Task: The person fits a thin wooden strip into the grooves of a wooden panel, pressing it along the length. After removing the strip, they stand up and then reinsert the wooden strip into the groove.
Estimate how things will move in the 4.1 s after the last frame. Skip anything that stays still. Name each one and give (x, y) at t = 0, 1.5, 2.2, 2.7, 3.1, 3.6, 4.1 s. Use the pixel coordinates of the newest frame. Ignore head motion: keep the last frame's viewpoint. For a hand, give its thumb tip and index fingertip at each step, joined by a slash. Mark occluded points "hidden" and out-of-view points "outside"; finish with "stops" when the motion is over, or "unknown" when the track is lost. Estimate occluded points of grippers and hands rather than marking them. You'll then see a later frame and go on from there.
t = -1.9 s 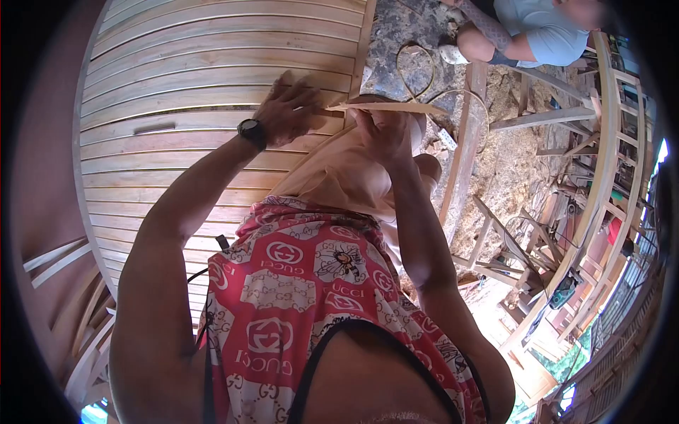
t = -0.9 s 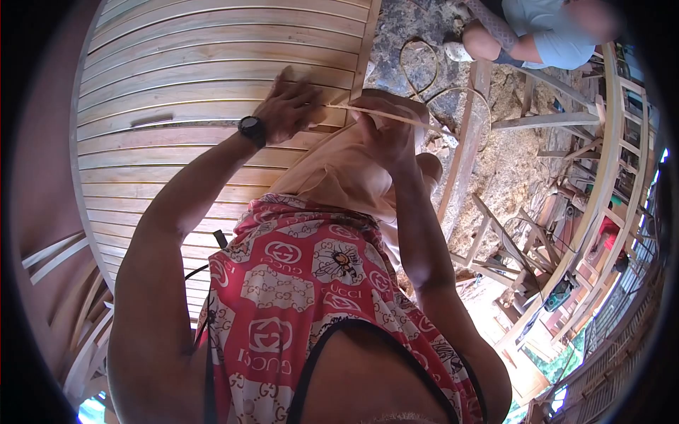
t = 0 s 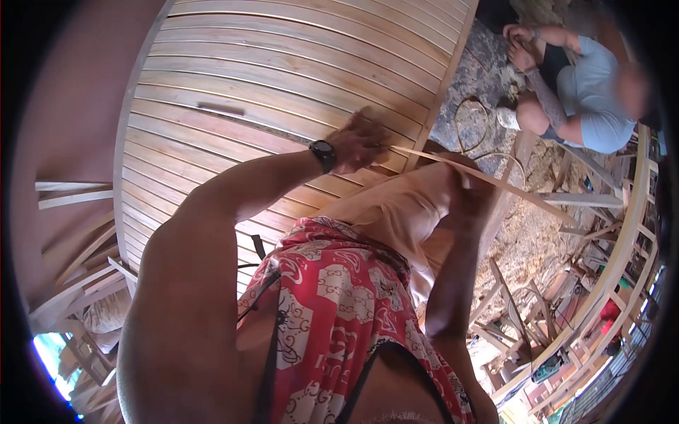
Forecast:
thin tapered wooden strip: (486, 178) (541, 265) (537, 281) (532, 263) (522, 202) (528, 225) (476, 203)
left hand: (371, 163)/(388, 150) (262, 84)/(264, 83) (334, 141)/(343, 117) (399, 122)/(399, 91) (398, 126)/(403, 99) stops
right hand: (446, 167)/(448, 156) (525, 290)/(525, 244) (524, 305)/(522, 259) (507, 245)/(514, 235) (503, 195)/(508, 185) (503, 214)/(511, 205) (417, 190)/(420, 185)

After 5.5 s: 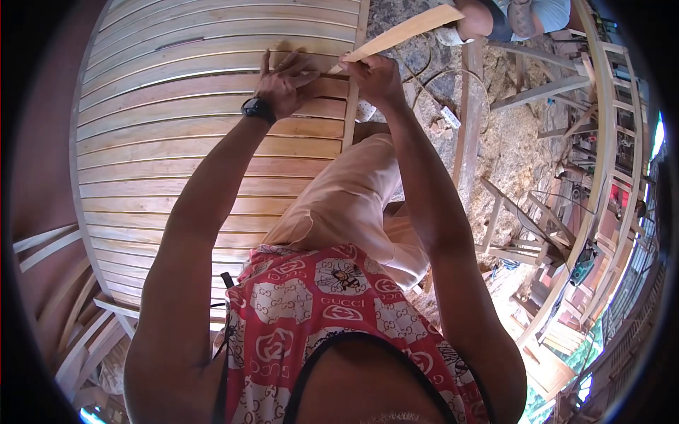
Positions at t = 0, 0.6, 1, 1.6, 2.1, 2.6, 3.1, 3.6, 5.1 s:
thin tapered wooden strip: (397, 35) (396, 34) (397, 33) (397, 35) (396, 35) (396, 32) (398, 19) (397, 57) (396, 61)
left hand: (312, 95)/(315, 74) (315, 88)/(316, 74) (314, 88)/(316, 74) (314, 87)/(315, 73) (313, 88)/(315, 72) (313, 87)/(314, 67) (311, 90)/(313, 68) (308, 110)/(318, 83) (310, 109)/(313, 96)
right hand: (343, 63)/(346, 58) (343, 63)/(345, 59) (343, 63)/(345, 59) (343, 63)/(344, 59) (342, 65)/(343, 58) (349, 62)/(348, 57) (363, 50)/(362, 45) (350, 82)/(348, 77) (351, 83)/(349, 78)

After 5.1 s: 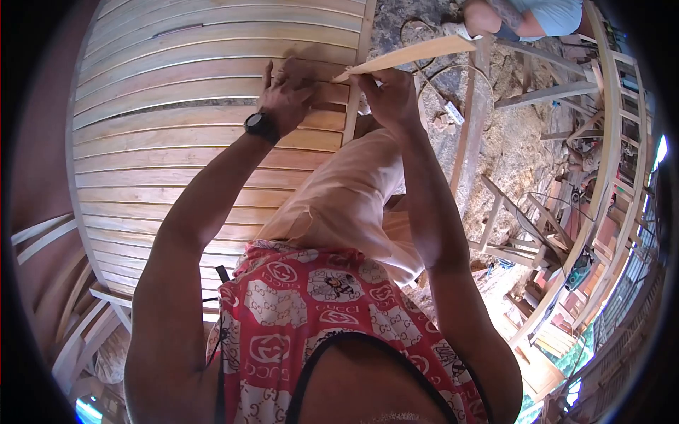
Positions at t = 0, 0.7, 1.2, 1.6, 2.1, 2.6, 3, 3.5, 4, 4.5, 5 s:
thin tapered wooden strip: (403, 55) (390, 80) (393, 80) (393, 87) (399, 85) (391, 117) (393, 115) (390, 127) (435, 162) (397, 182) (394, 186)
left hand: (311, 100)/(315, 87) (312, 125)/(317, 88) (312, 124)/(315, 99) (313, 111)/(316, 96) (308, 142)/(313, 116) (310, 141)/(316, 121) (313, 139)/(317, 123) (313, 141)/(315, 127) (313, 156)/(309, 130) (312, 168)/(310, 128) (313, 163)/(318, 147)
right hand: (355, 75)/(354, 70) (346, 97)/(346, 93) (347, 98)/(345, 93) (346, 101)/(344, 95) (347, 117)/(347, 109) (345, 125)/(344, 120) (345, 124)/(345, 117) (346, 128)/(350, 118) (361, 144)/(359, 136) (349, 155)/(347, 151) (352, 166)/(348, 156)

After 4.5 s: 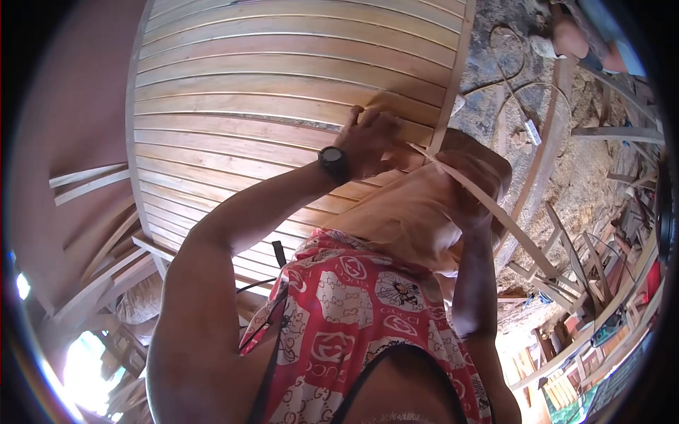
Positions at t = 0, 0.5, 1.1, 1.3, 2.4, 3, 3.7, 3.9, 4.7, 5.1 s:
thin tapered wooden strip: (486, 201) (481, 205) (472, 212) (476, 208) (467, 216) (466, 218) (473, 217) (472, 229) (453, 244) (450, 243)
left hand: (396, 163)/(401, 122) (398, 158)/(406, 143) (399, 155)/(404, 153) (402, 154)/(405, 150) (384, 174)/(401, 140) (387, 169)/(402, 144) (382, 172)/(394, 164) (384, 173)/(390, 166) (370, 191)/(386, 159) (371, 187)/(389, 161)
right hand: (444, 162)/(442, 158) (444, 174)/(443, 163) (432, 170)/(435, 156) (435, 171)/(437, 159) (430, 186)/(430, 179) (426, 187)/(428, 176) (437, 190)/(435, 180) (444, 205)/(440, 194) (426, 217)/(428, 207) (423, 219)/(426, 207)

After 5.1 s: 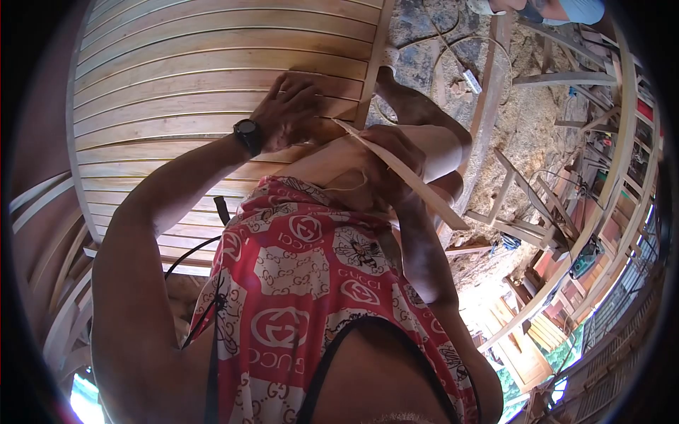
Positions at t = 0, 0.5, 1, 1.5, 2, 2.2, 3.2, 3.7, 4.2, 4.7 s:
thin tapered wooden strip: (402, 170) (397, 176) (439, 167) (525, 236) (501, 288) (491, 288) (514, 197) (498, 220) (504, 195) (604, 227)
left hand: (308, 138)/(323, 106) (306, 135)/(323, 108) (307, 135)/(322, 119) (308, 132)/(321, 119) (315, 127)/(299, 103) (309, 123)/(289, 108) (306, 118)/(292, 118) (298, 117)/(293, 118) (289, 114)/(284, 115) (311, 123)/(284, 121)
right hand: (367, 150)/(368, 135) (358, 156)/(366, 132) (378, 161)/(381, 142) (492, 203)/(502, 202) (483, 265)/(490, 265) (473, 267)/(480, 267) (500, 187)/(503, 186) (479, 222)/(477, 218) (505, 176)/(510, 173) (612, 215)/(614, 211)

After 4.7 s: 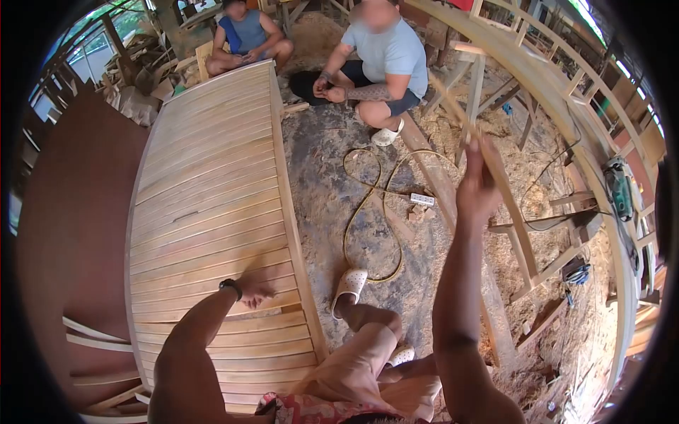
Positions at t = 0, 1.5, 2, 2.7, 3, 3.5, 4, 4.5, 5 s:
thin tapered wooden strip: (490, 159) (531, 351) (410, 347) (341, 330) (323, 319) (298, 301) (296, 296) (295, 288) (293, 290)
left hand: (274, 297)/(261, 301) (267, 291)/(260, 291) (270, 297)/(266, 295) (269, 299)/(267, 294) (273, 307)/(274, 300) (287, 323)/(280, 304) (284, 322)/(280, 306) stops
right hand: (473, 143)/(476, 136) (526, 346)/(533, 344) (395, 331)/(394, 327) (313, 328)/(316, 321) (297, 323)/(297, 318) (279, 313)/(282, 310) (278, 309)/(281, 305) stops

